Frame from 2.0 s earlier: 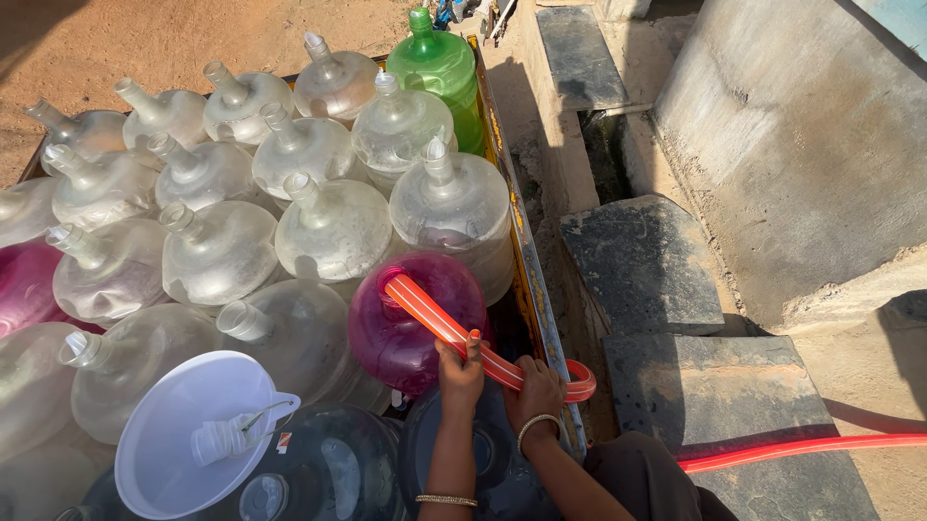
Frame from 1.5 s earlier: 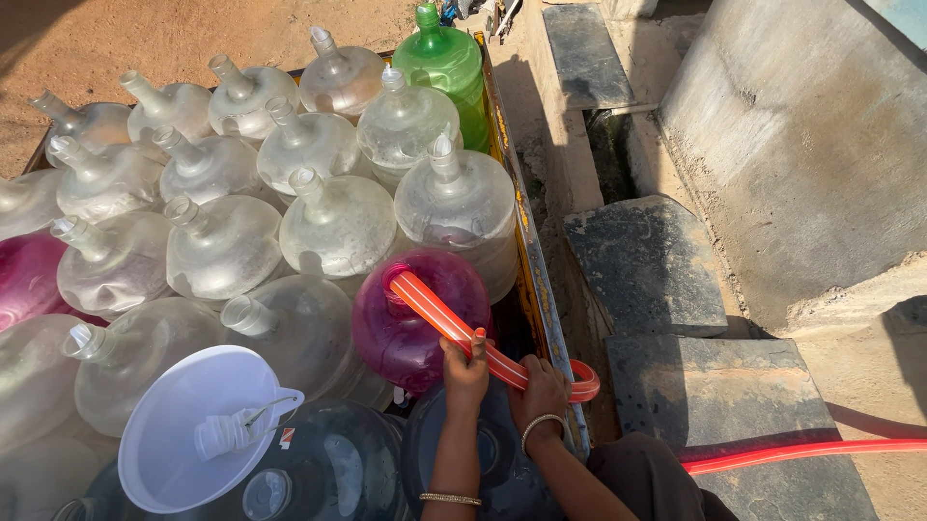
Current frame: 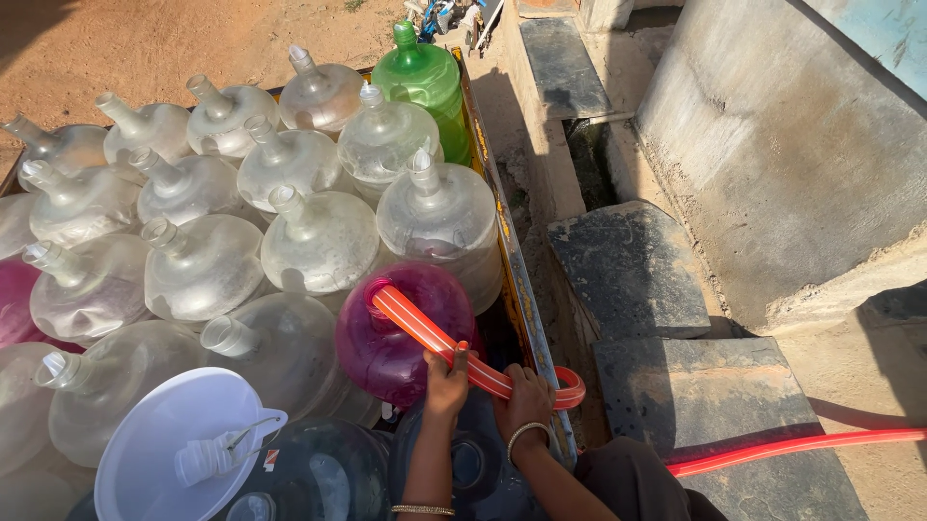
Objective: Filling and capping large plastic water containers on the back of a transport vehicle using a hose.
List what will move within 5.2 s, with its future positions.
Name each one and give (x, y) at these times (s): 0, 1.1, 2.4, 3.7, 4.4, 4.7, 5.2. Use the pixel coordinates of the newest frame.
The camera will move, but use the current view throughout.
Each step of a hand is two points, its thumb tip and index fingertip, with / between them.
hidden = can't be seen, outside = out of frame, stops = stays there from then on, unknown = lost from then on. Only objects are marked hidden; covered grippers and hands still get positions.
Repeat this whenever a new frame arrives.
left hand: (464, 345)/(466, 354) (464, 344)/(455, 348) stops

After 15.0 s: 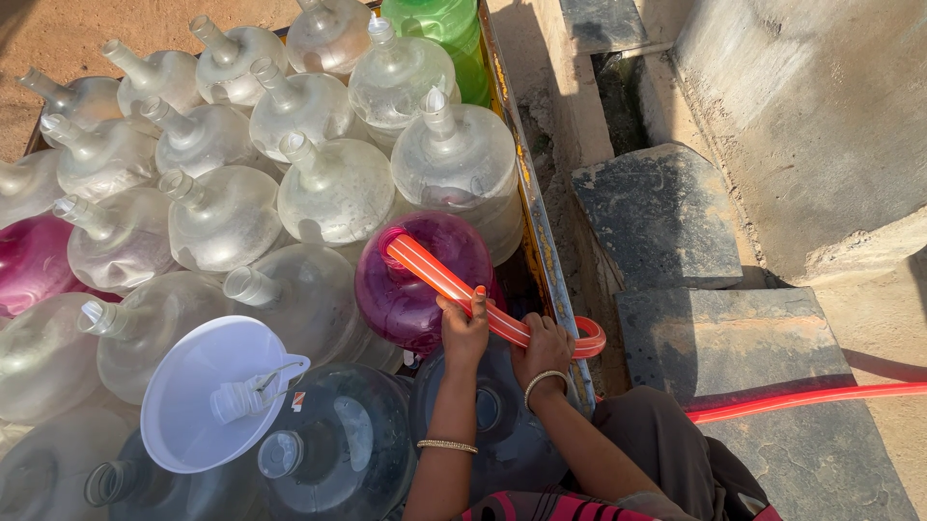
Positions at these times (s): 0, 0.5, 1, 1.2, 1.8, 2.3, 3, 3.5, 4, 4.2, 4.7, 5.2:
red hose with white stripes: (498, 320) (498, 319) (498, 320) (498, 320) (498, 321) (499, 321) (494, 327) (484, 333) (468, 349) (443, 353) (323, 370) (345, 370)
left hand: (482, 289)/(467, 296) (482, 289)/(476, 298) (482, 290)/(473, 297) (482, 290)/(472, 297) (482, 291)/(479, 300) (481, 291)/(466, 295) (480, 296)/(464, 301) (423, 265)/(415, 266) (391, 255)/(401, 258) (345, 249)/(358, 245) (182, 279)/(203, 274) (224, 283)/(243, 286)
right hand: (515, 337)/(524, 332) (514, 336)/(523, 331) (513, 336)/(524, 332) (513, 336)/(524, 332) (513, 337)/(524, 333) (514, 337)/(524, 334) (512, 341)/(522, 339) (511, 351)/(522, 351) (488, 378)/(508, 368) (471, 381)/(489, 362) (319, 389)/(345, 368) (337, 389)/(358, 363)

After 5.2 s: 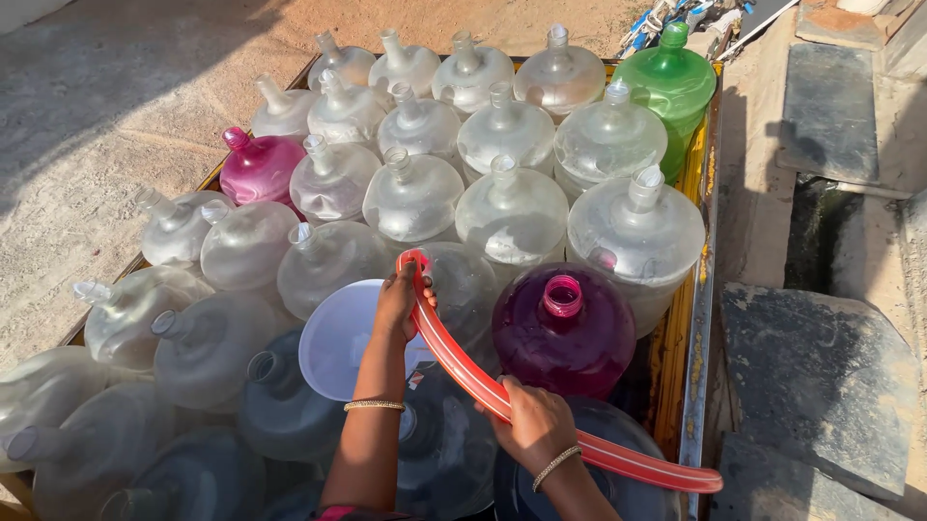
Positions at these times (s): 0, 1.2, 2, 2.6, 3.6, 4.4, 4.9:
red hose with white stripes: (481, 386) (475, 367) (481, 361) (491, 360) (485, 361) (480, 360) (539, 361)
white plastic bottle cap: hidden hidden (487, 419) (579, 491) (583, 492) (569, 481) (546, 467)
left hand: (409, 260)/(419, 268) (408, 283)/(415, 289) (470, 411)/(481, 404) (610, 508)/(570, 453) (596, 495)/(573, 461) (596, 486)/(574, 466) (520, 450)/(536, 439)
right hand: (477, 405)/(502, 389) (483, 397)/(514, 388) (487, 393)/(513, 384) (506, 406)/(522, 371) (504, 406)/(517, 383) (496, 411)/(509, 387) (548, 458)/(555, 438)

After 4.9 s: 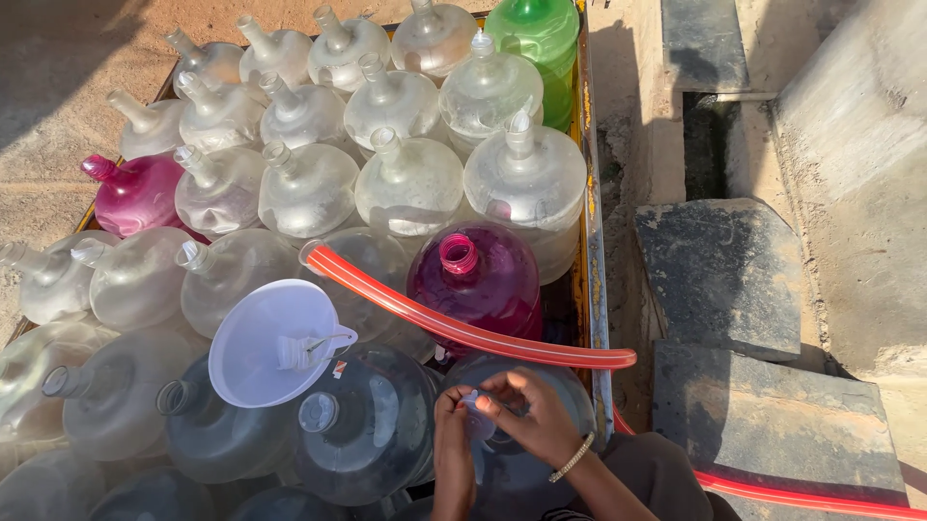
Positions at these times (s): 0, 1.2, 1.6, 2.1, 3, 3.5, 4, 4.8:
red hose with white stripes: (443, 324) (443, 324) (443, 324) (443, 324) (412, 376) (382, 401) (371, 390) (388, 375)
white plastic bottle cap: (477, 415) (510, 419) (511, 418) (515, 425) (510, 459) hidden hidden hidden
left hand: (454, 407)/(470, 393) (503, 416)/(491, 414) (501, 405)/(495, 397) (499, 401)/(501, 400) (351, 330)/(335, 316) (366, 322)/(350, 320) (358, 335)/(362, 330) (352, 321)/(362, 315)
right hand: (478, 406)/(484, 387) (518, 408)/(527, 397) (515, 399)/(516, 394) (506, 392)/(522, 404) (462, 411)/(496, 389) (430, 423)/(434, 392) (435, 410)/(429, 381) (438, 388)/(430, 374)

